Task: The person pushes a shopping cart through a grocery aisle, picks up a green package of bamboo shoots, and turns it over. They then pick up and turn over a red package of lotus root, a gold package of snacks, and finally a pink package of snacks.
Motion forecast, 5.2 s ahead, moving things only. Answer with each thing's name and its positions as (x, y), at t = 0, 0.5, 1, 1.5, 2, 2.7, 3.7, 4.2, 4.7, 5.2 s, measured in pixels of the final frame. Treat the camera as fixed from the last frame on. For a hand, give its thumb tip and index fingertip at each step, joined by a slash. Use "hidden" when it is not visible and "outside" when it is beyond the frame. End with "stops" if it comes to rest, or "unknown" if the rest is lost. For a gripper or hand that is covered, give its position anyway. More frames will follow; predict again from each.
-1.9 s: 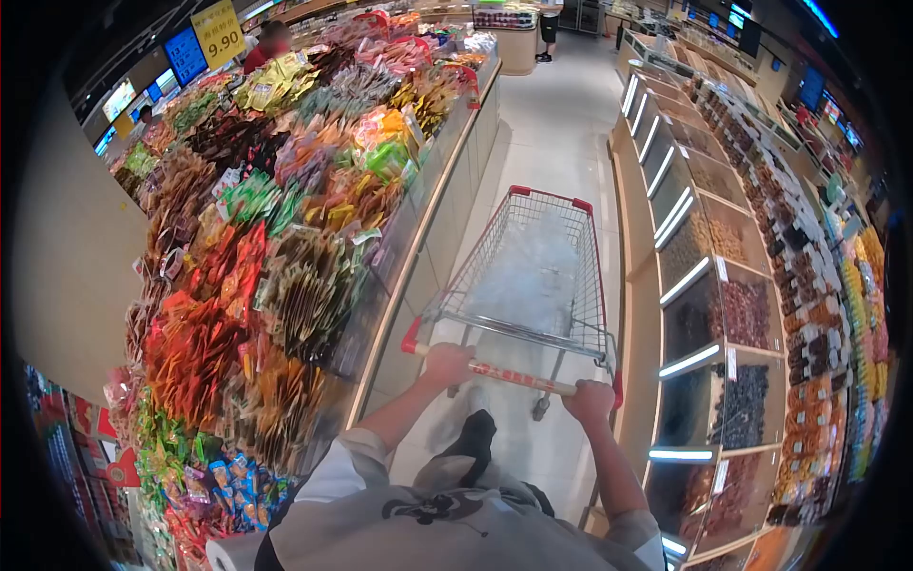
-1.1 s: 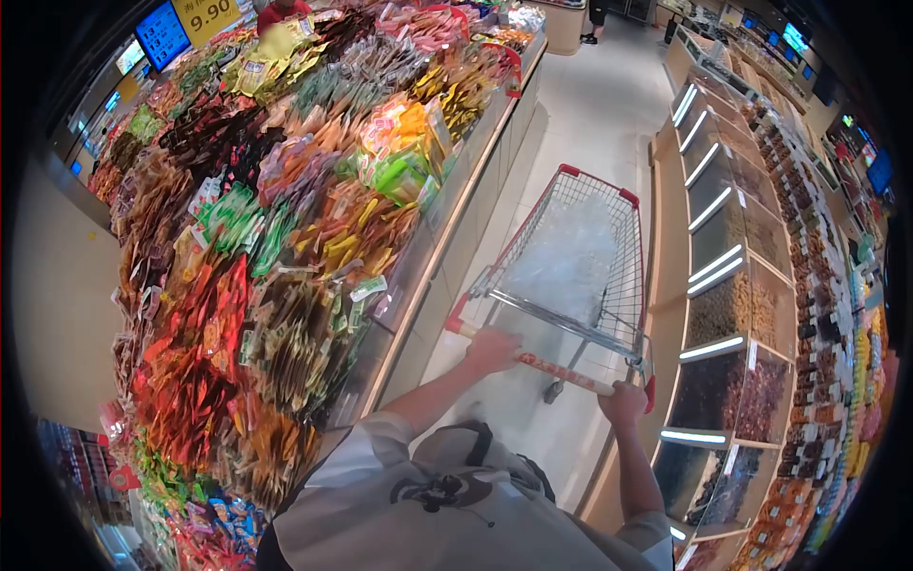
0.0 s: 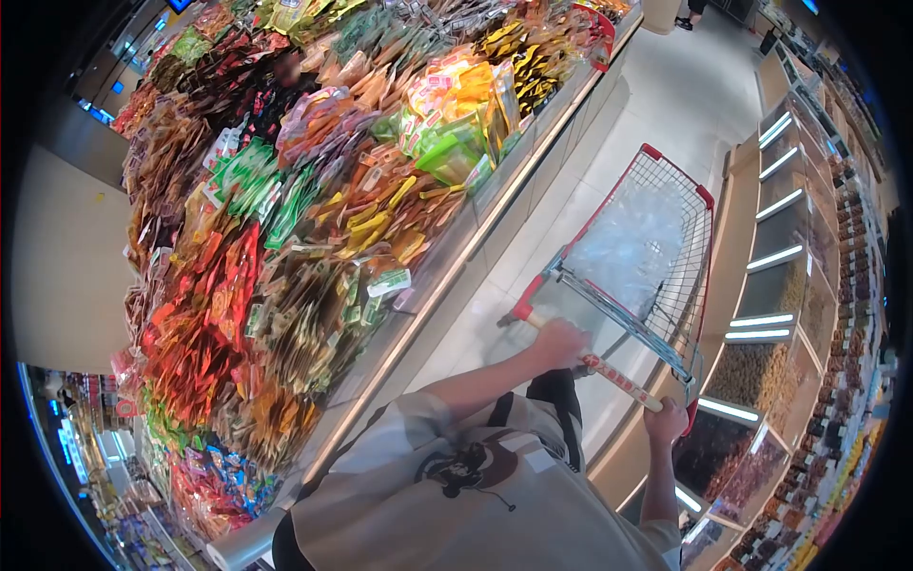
red-trimmed wire shopping cart: (632, 260) (698, 240) (738, 219) (713, 171) (697, 124) (672, 111) (654, 72) (640, 79) (629, 112) (626, 117)
left hand: (576, 354)/(577, 346) (621, 333)/(618, 321) (661, 298)/(659, 287) (649, 232)/(649, 222) (642, 185)/(640, 178) (633, 175)/(631, 166) (583, 174)/(571, 173) (603, 320)/(602, 326) (585, 336)/(583, 339) (578, 331)/(576, 337)
right hand: (653, 403)/(661, 411) (698, 374)/(704, 377) (727, 335)/(732, 339) (710, 297)/(722, 298) (651, 196)/(653, 186) (636, 184)/(636, 175) (600, 119)/(599, 123) (598, 114)/(600, 120) (586, 111)/(593, 116) (585, 109)/(591, 114)

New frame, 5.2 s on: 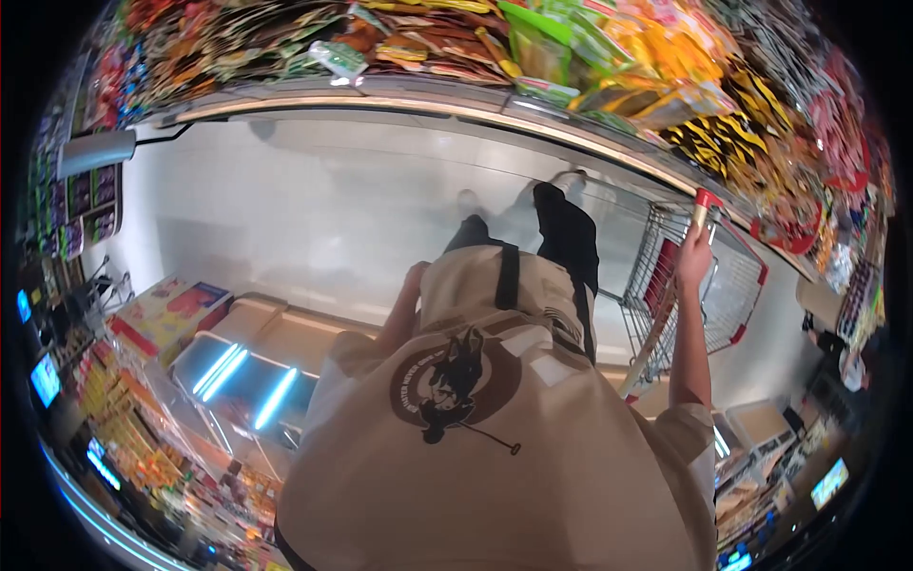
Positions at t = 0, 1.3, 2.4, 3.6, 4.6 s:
red-trimmed wire shopping cart: (695, 285) (712, 294) (722, 305) (695, 299) (695, 299)
green package of bamboo shoots: (538, 46) (538, 46) (552, 21) (550, 167) (479, 154)
left hand: (438, 269)/(434, 267) (516, 46)/outside outside (512, 278)/(551, 227) (535, 234)/(549, 194)
right hand: (696, 224)/(693, 232) (699, 227)/(694, 234) (689, 219)/(717, 214) (574, 321)/(553, 271) (603, 233)/(578, 179)

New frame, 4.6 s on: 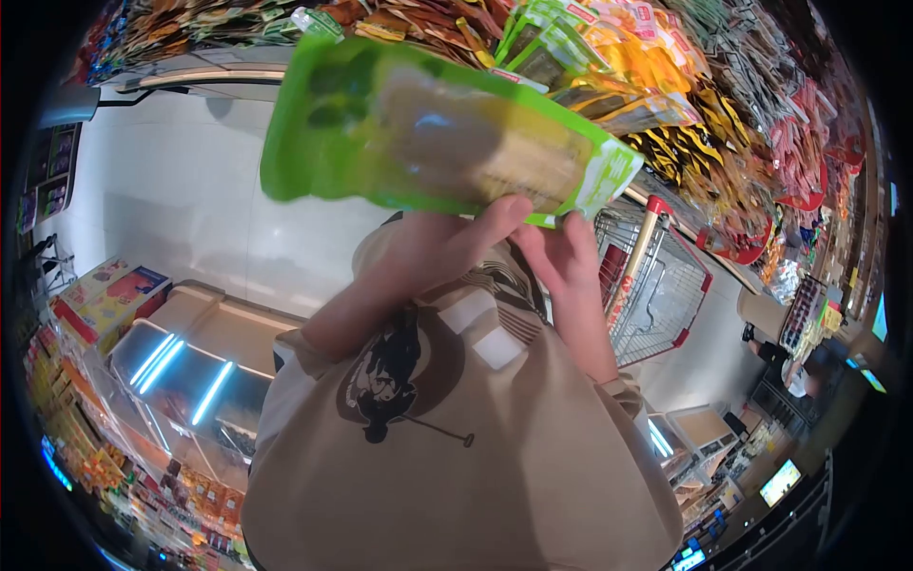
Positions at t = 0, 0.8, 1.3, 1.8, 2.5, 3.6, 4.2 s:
green package of bamboo shoots: (445, 136) (502, 163) (510, 179) (506, 194) (501, 185) (495, 175) (497, 183)
left hand: (510, 204)/(527, 167) (497, 245)/(512, 221) (499, 253)/(517, 221) (485, 255)/(516, 220) (482, 265)/(520, 223) (486, 262)/(509, 209) (492, 260)/(510, 204)
right hand: (572, 213)/(547, 164) (537, 242)/(517, 180) (547, 215)/(522, 207) (543, 206)/(512, 201) (528, 277)/(511, 260) (516, 241)/(503, 223) (518, 238)/(504, 225)

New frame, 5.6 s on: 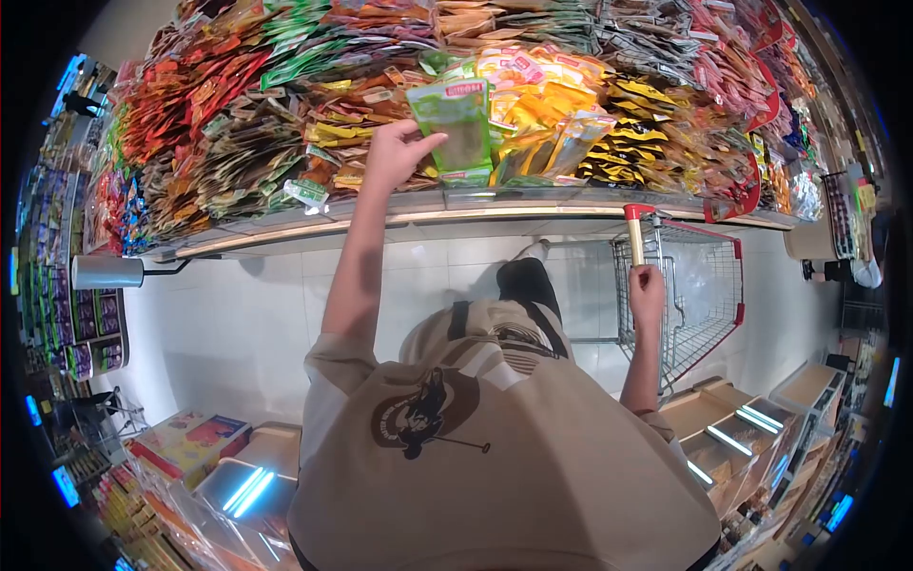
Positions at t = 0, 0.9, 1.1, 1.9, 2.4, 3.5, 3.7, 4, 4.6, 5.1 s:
red-trimmed wire shopping cart: (685, 297) (698, 292) (690, 286) (670, 295) (687, 286) (578, 312) (544, 306) (507, 293) (476, 279) (446, 281)
left hand: (441, 139)/(438, 132) (414, 304)/(419, 304) (422, 369)/(420, 367) (385, 351)/(391, 348) (446, 406)/(443, 402) (395, 430)/(396, 425) (387, 439)/(388, 434) (359, 419)/(360, 414) (259, 359)/(266, 359) (213, 284)/(218, 282)
right hand: (637, 270)/(641, 275) (639, 266)/(643, 266) (637, 267)/(641, 265) (618, 285)/(622, 292) (600, 264)/(606, 278) (519, 256)/(527, 264) (503, 243)/(511, 251) (473, 225)/(481, 233) (450, 213)/(457, 226) (418, 234)/(421, 248)

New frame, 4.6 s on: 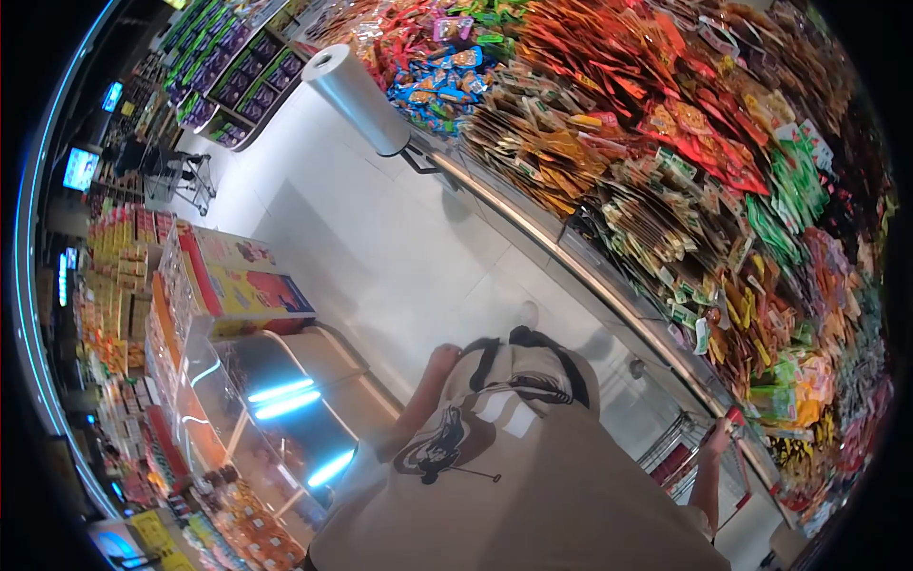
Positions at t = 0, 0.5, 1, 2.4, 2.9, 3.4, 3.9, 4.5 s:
dark dried-bean snack packet with green and white label: hidden hidden hidden hidden (671, 224) (699, 193) (683, 270) (660, 274)
left hand: (457, 349)/(460, 352) (494, 259)/(498, 259) (491, 278)/(493, 281) (636, 208)/(648, 196) (662, 220)/(666, 215) (677, 173)/(676, 169) (655, 277)/(668, 240) (625, 260)/(645, 249)
right hand: (722, 416)/(718, 427) (704, 417)/(700, 429) (695, 398)/(690, 410) (698, 395)/(690, 405) stops

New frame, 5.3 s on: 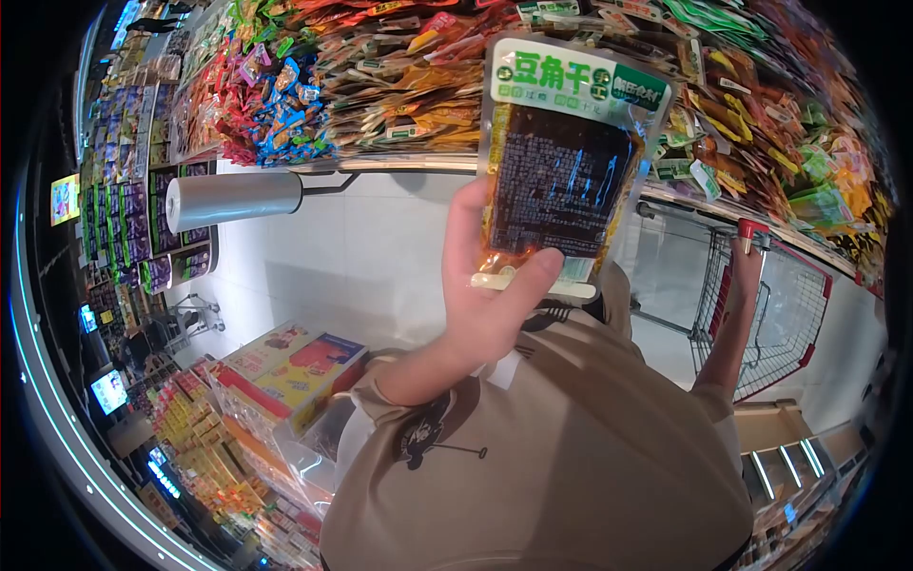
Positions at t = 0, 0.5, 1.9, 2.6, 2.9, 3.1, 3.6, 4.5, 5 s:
dark dried-bean snack packet with green and white label: (566, 174) (555, 183) (546, 185) (544, 184) (546, 181) (548, 179) (549, 170) (551, 161) (549, 157)
left hand: (559, 260)/(511, 167) (547, 268)/(516, 191) (542, 275)/(504, 197) (542, 275)/(500, 194) unknown

